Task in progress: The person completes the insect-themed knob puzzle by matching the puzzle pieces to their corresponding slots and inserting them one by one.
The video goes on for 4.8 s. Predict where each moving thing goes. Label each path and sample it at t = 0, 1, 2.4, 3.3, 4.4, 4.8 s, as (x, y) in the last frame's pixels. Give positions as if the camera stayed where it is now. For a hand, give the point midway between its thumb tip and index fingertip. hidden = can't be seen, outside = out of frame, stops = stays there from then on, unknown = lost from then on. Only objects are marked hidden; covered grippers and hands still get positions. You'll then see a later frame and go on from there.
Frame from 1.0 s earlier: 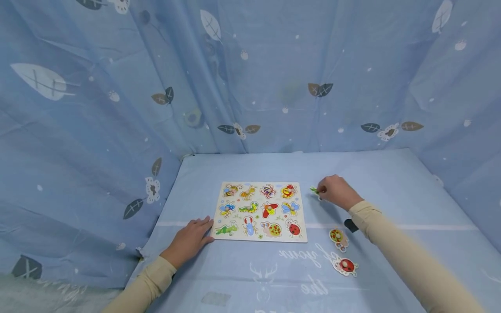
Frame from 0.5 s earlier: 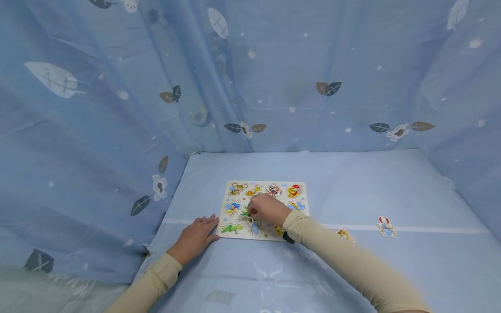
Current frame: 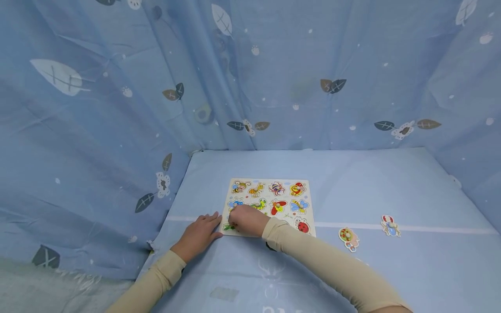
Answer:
yellow snail puzzle piece: (349, 238) (349, 238) (347, 239) (279, 227) stops
right hand: (232, 227) (247, 223) (345, 239) (278, 228) (288, 227) (340, 259)

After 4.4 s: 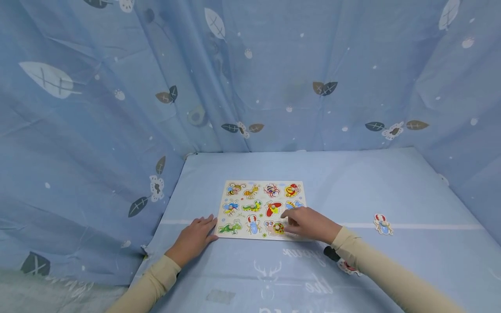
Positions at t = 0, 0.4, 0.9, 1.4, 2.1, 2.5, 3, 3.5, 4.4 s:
red ladybug puzzle piece: (349, 267) (349, 267) (346, 264) (329, 243) (298, 226) stops
right hand: (283, 228) (335, 258) (345, 268) (326, 245) (295, 226) (292, 226) (293, 227) (355, 220) unknown

